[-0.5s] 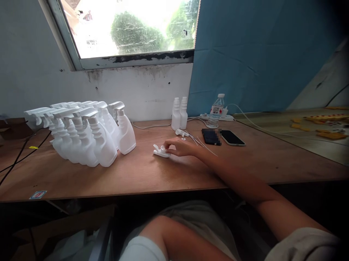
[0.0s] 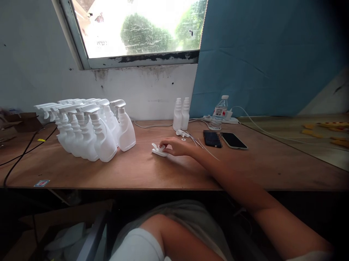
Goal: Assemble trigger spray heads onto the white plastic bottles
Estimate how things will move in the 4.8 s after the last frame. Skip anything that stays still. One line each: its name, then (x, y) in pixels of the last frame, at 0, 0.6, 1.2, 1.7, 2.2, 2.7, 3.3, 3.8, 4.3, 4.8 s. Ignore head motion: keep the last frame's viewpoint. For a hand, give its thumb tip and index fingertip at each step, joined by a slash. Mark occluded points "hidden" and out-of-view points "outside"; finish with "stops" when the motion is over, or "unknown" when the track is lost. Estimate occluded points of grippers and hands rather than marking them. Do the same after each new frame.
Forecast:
thin white dip tube: (194, 141) (194, 141) (198, 148) (196, 134) (176, 116) (174, 122) (173, 123) (172, 122) (165, 120) (168, 123)
right hand: (164, 151)/(161, 150) (167, 151)/(162, 148) (196, 148)/(201, 148) (194, 143)/(197, 145) (169, 133)/(169, 131) (165, 137)/(166, 137) (166, 140)/(165, 140) (165, 140)/(163, 140) (162, 142)/(165, 145) (161, 141)/(162, 144)

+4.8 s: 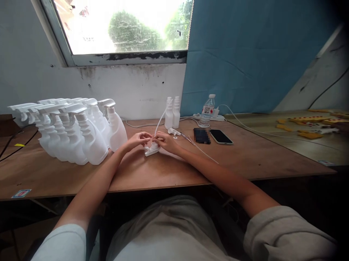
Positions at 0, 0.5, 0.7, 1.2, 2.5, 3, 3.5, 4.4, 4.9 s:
white trigger spray head: (152, 150) (152, 149) (152, 149) (152, 149) (151, 156) (244, 18) (262, 10) (217, 41) (154, 104)
thin white dip tube: (159, 122) (159, 118) (159, 123) (158, 124) (160, 91) (178, 79) (181, 81) (175, 87) hidden
white plastic bottle: (168, 115) (168, 115) (168, 115) (168, 114) (154, 130) (156, 134) (153, 139) (155, 140) (156, 140)
left hand: (152, 140)/(153, 139) (147, 135)/(145, 142) (154, 144)/(152, 146) (156, 148)/(150, 150) (148, 128)/(146, 145) (165, 123)/(150, 113) (154, 128)/(155, 118) (152, 132)/(161, 126) (150, 129)/(156, 124)
right hand: (153, 140)/(155, 143) (152, 141)/(155, 143) (157, 131)/(157, 136) (166, 119)/(172, 116) (161, 150)/(149, 151) (221, 49)/(226, 40) (245, 35)/(226, 29) (206, 52)/(203, 59) (153, 110)/(151, 113)

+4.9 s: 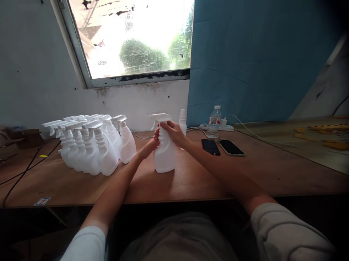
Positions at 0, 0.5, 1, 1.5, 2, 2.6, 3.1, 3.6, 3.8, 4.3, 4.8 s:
white trigger spray head: (162, 119) (164, 119) (162, 121) (161, 121) (162, 121) (162, 121) (163, 120) (163, 120) (164, 120) (154, 119) (131, 121)
white plastic bottle: (164, 152) (165, 153) (164, 153) (163, 154) (163, 154) (163, 154) (165, 154) (166, 154) (166, 154) (159, 149) (137, 150)
left hand: (158, 141)/(164, 136) (167, 117)/(165, 116) (165, 118)/(160, 120) (166, 119)/(159, 121) (166, 120)/(160, 120) (166, 120)/(160, 121) (143, 122)/(154, 121) (160, 141)/(168, 142) (157, 140)/(167, 143) (155, 143)/(152, 144) (190, 190)/(194, 187)
right hand: (161, 124)/(159, 127) (165, 125)/(161, 126) (159, 127)/(160, 125) (159, 128)/(161, 126) (161, 127)/(163, 128) (160, 127)/(162, 126) (159, 126)/(159, 128) (156, 130)/(160, 132) (155, 130)/(161, 129) (159, 162)/(161, 149) (142, 161)/(142, 149)

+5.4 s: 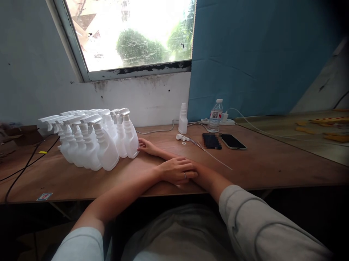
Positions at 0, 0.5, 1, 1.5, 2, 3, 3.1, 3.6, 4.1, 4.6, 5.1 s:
white trigger spray head: (182, 138) (182, 138) (183, 137) (168, 146) (169, 148) stops
left hand: (190, 180)/(195, 176) (184, 165)/(188, 164) (172, 153)/(175, 152) (168, 147)/(165, 139) (170, 149)/(167, 144) (170, 152)/(166, 146) (170, 152)/(165, 148) (170, 151)/(165, 148) (170, 151)/(166, 141) (170, 151)/(165, 142) (169, 150)/(167, 146)
right hand: (137, 150)/(136, 142) (163, 142)/(161, 143) (182, 142)/(185, 138) (172, 143)/(171, 146) (178, 144)/(179, 144) (169, 149)/(168, 148) (169, 149)/(168, 149) (171, 148)/(168, 149) (170, 149)/(167, 148) (170, 148)/(164, 147) unknown

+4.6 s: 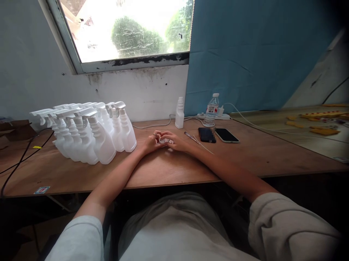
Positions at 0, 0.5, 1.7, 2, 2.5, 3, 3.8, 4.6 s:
thin white dip tube: (201, 144) hidden (175, 115) (174, 116) (173, 117) (171, 119) (165, 116) (162, 117)
left hand: (166, 144)/(162, 136) (166, 144)/(163, 140) (168, 145)/(166, 141) (168, 145)/(167, 143) (168, 146)/(167, 143) (168, 146)/(167, 142) (168, 146)/(163, 147) (168, 144)/(163, 146)

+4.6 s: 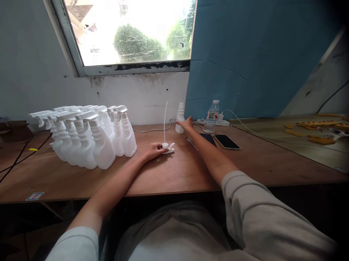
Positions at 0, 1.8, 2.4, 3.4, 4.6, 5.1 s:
white trigger spray head: (168, 149) hidden (155, 56) (170, 110) stops
thin white dip tube: (165, 123) hidden (160, 109) hidden hidden hidden
white plastic bottle: (180, 120) (170, 143) (169, 142) (169, 142) (170, 147) (170, 144)
right hand: (177, 123)/(188, 117) (174, 151)/(171, 145) (172, 151)/(171, 145) (171, 144)/(173, 141) (172, 117)/(172, 114) (170, 117)/(171, 116)

